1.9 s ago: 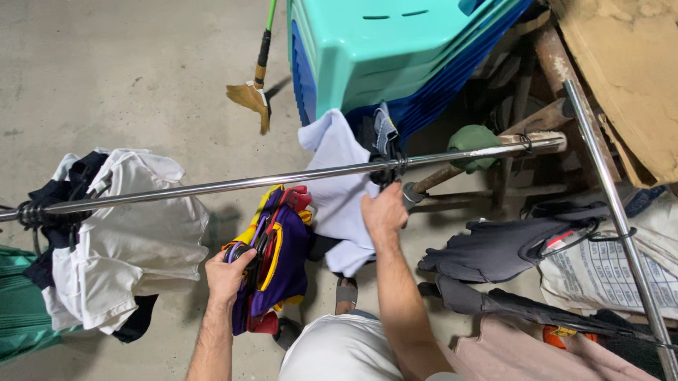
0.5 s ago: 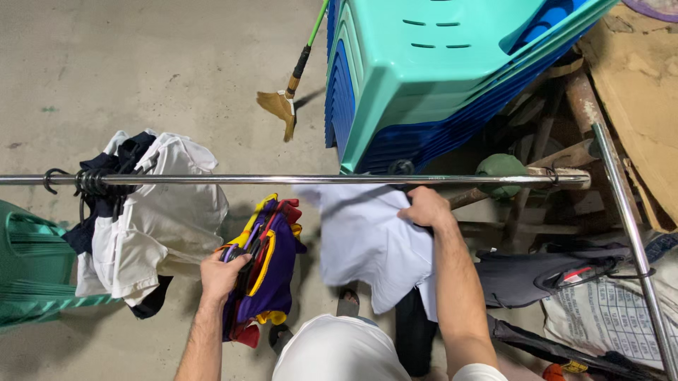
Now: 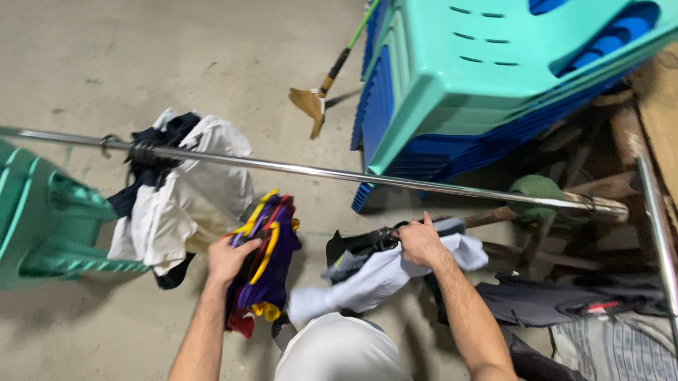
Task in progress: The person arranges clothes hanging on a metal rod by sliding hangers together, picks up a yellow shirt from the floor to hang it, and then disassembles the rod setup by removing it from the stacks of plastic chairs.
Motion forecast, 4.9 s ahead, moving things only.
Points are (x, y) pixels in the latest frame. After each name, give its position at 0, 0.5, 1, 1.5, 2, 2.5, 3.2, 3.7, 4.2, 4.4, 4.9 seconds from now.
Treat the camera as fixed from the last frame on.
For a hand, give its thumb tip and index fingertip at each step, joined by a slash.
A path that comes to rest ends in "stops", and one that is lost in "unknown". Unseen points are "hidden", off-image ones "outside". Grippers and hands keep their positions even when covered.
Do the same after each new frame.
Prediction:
pale blue shirt on hanger: (381, 275) (290, 306) (225, 367) (203, 373) (239, 335) (307, 327) (394, 263) (441, 241) (423, 244) (377, 249) (256, 205)
black long-sleeved shirt on hanger: (355, 249) (283, 288) (230, 350) (260, 303) (285, 264) (298, 305) (370, 246) (390, 251) (354, 254) (323, 259) (248, 307)
blue-gray shorts on hanger: (344, 265) (276, 302) (306, 246) (290, 259) (285, 252) (292, 304) (358, 260) (364, 257) (330, 251) (300, 258) (233, 301)
purple jersey with yellow trim on hanger: (271, 262) (316, 204) (292, 231) (268, 258) (270, 255) (306, 243) (357, 209) hidden hidden hidden hidden
red and gray shirt on hanger: (260, 254) (310, 213) (276, 249) (260, 253) (266, 244) (301, 247) (355, 214) (361, 211) (325, 213) (292, 219) (213, 268)
purple and yellow garment on hanger: (246, 249) (293, 222) (258, 256) (241, 257) (252, 248) (291, 255) (346, 228) (347, 229) (311, 237) (279, 244) (211, 304)
yellow shirt on hanger: (252, 222) (272, 234) (208, 309) (197, 314) (218, 293) (265, 288) (328, 256) (334, 258) (297, 262) (264, 275) (196, 316)
left hand: (258, 242)/(251, 237) (292, 247)/(285, 252) (275, 308)/(259, 286) (239, 299)/(232, 293) (254, 277)/(250, 277) (310, 285)/(301, 272) (364, 245)/(355, 236) (361, 235)/(355, 228) (326, 240)/(318, 233) (293, 258)/(285, 248) (236, 327)/(225, 317)
right hand: (410, 248)/(401, 241) (319, 253)/(310, 246) (279, 302)/(275, 280) (271, 301)/(262, 269) (240, 330)/(254, 308) (303, 283)/(307, 264) (371, 256)/(367, 244) (447, 219)/(446, 220) (412, 218)/(410, 219) (375, 212)/(375, 215) (288, 188)/(290, 185)

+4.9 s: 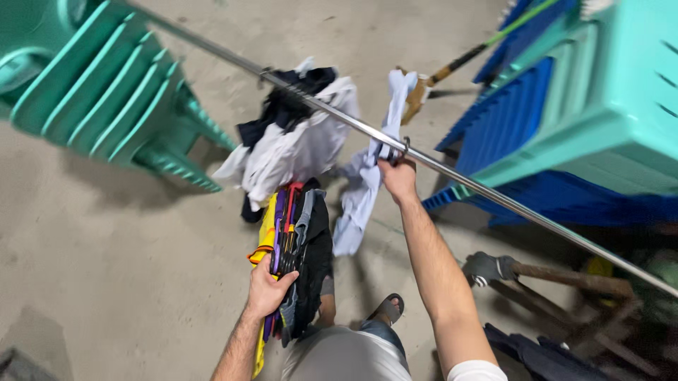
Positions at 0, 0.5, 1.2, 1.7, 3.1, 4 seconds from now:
pale blue shirt on hanger: (369, 169) (292, 162) stops
black long-sleeved shirt on hanger: (314, 259) (322, 285) (400, 292) (392, 283) (339, 168) (339, 168)
blue-gray shorts on hanger: (299, 249) (312, 295) (457, 374) (396, 355) (487, 354) (651, 367)
purple jersey with yellow trim on hanger: hidden hidden hidden hidden (424, 275) (489, 318)
red and gray shirt on hanger: (290, 212) (291, 247) (400, 270) (356, 252) (423, 264) (491, 306)
purple and yellow garment on hanger: (279, 243) (286, 279) (376, 287) (337, 280) (407, 276) (481, 313)
yellow shirt on hanger: (264, 249) (270, 279) (360, 294) (324, 292) (381, 304) (462, 327)
left hand: (295, 273)/(287, 260) (308, 314)/(296, 305) (378, 329)/(368, 324) (348, 310)/(339, 303) (419, 303)/(412, 296) (502, 269)/(500, 266)
right hand: (379, 161)/(381, 159) (357, 221)/(358, 213) (372, 326)/(373, 314) (420, 268)/(415, 264) (388, 316)/(390, 320) (561, 271)/(552, 274)

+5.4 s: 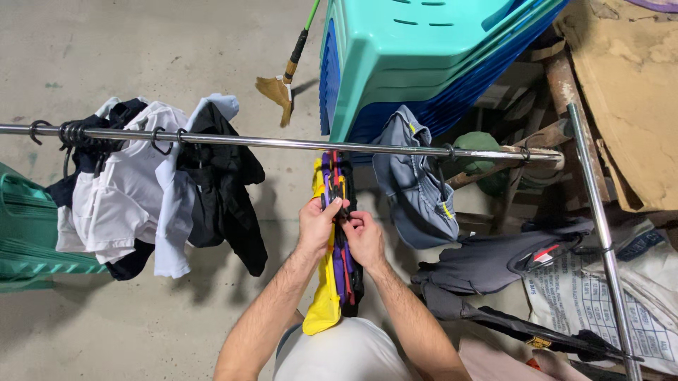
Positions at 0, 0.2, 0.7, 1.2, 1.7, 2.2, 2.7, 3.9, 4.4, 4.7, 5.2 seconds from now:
black shorts on hanger: (353, 254) (353, 252) (372, 230) (378, 192) stops
purple jersey with yellow trim on hanger: (346, 259) (347, 252) (338, 229) (336, 235) (336, 230) (334, 211) (338, 173) stops
red and gray shirt on hanger: (341, 238) (339, 237) (326, 230) (328, 226) (326, 226) (312, 218) (313, 205) (324, 203) (337, 199) stops
purple and yellow garment on hanger: (336, 252) (332, 251) (318, 241) (323, 237) (319, 238) (308, 230) (307, 217) (292, 192) stops
yellow shirt on hanger: (323, 270) (320, 270) (309, 263) (317, 259) (310, 260) (299, 252) (296, 238) (278, 199) (278, 207) (261, 212) (278, 192)
left hand: (339, 200)/(341, 200) (334, 200)/(338, 200) (319, 190)/(322, 188) (320, 189)/(325, 192) (312, 177)/(319, 177) (304, 170)/(308, 174) (311, 160)/(316, 165) (298, 154)/(287, 160) (276, 147)/(259, 159) (257, 148)/(242, 159) (230, 244)/(214, 237)
right hand: (344, 222)/(352, 219) (342, 223)/(343, 225) (388, 174)/(387, 186) (331, 215)/(334, 204) (340, 200)/(335, 211) (348, 176)/(346, 191) (334, 198)/(342, 190) (336, 184)/(335, 193) (343, 193)/(351, 193) (357, 195)/(367, 194) (266, 242)/(266, 232)

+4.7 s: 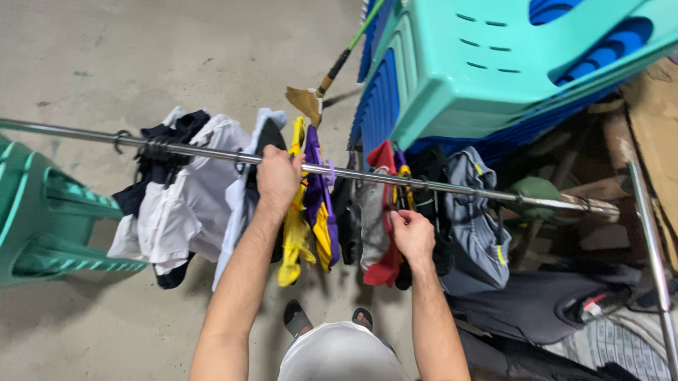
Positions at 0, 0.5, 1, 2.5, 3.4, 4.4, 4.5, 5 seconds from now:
yellow shirt on hanger: (293, 217) (312, 200) (312, 200) (312, 200) hidden hidden hidden hidden
left hand: (302, 156)/(286, 164) (271, 248)/(256, 239) outside outside outside outside outside outside
right hand: (393, 213)/(401, 213) (304, 251)/(304, 240) outside (7, 308)/(11, 302) outside outside outside outside

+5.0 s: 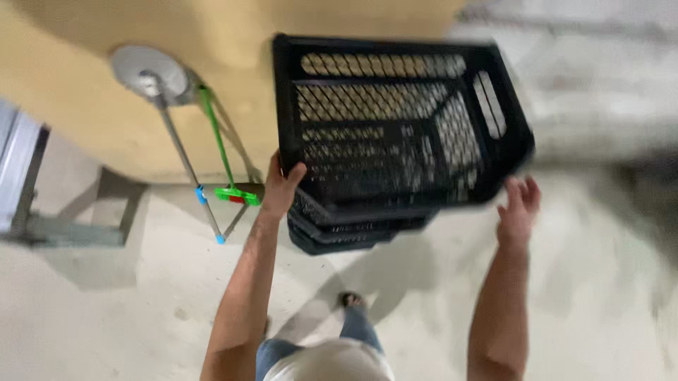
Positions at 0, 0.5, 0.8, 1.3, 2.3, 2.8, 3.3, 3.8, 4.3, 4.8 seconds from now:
black tiered plastic basket rack: (392, 138) (413, 125) (365, 131) (187, 216) outside outside outside outside outside outside
left hand: (299, 164)/(280, 152) (282, 146)/(296, 148) (236, 167)/(255, 162) outside/(136, 360) outside outside outside outside outside outside
right hand: (513, 184)/(525, 179) (509, 150)/(507, 130) (459, 129)/(446, 119) (275, 129)/(254, 118) outside outside outside outside outside outside

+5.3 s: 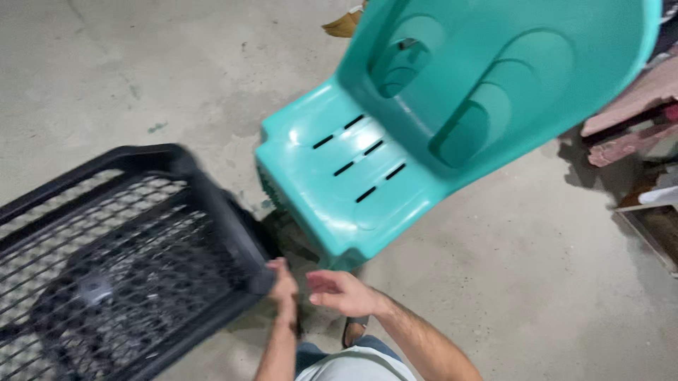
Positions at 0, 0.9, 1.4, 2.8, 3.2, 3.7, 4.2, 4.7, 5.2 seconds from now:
black tiered plastic basket rack: (127, 275) hidden hidden outside stops
stack of teal plastic chairs: (418, 127) (418, 127) (418, 127) (418, 127) (418, 127) (329, 116) (324, 119) (328, 106) (313, 134)
left hand: (287, 264)/(276, 261) (440, 189)/(439, 192) (479, 126)/(473, 124) (409, 6)/(410, 2) (399, 11)/(390, 8) outside (402, 15)/(399, 24) (409, 0)/(409, 3) (392, 16)/(398, 25)
right hand: (314, 300)/(305, 280) (502, 171)/(492, 155) (541, 91)/(529, 82) outside outside outside outside outside outside

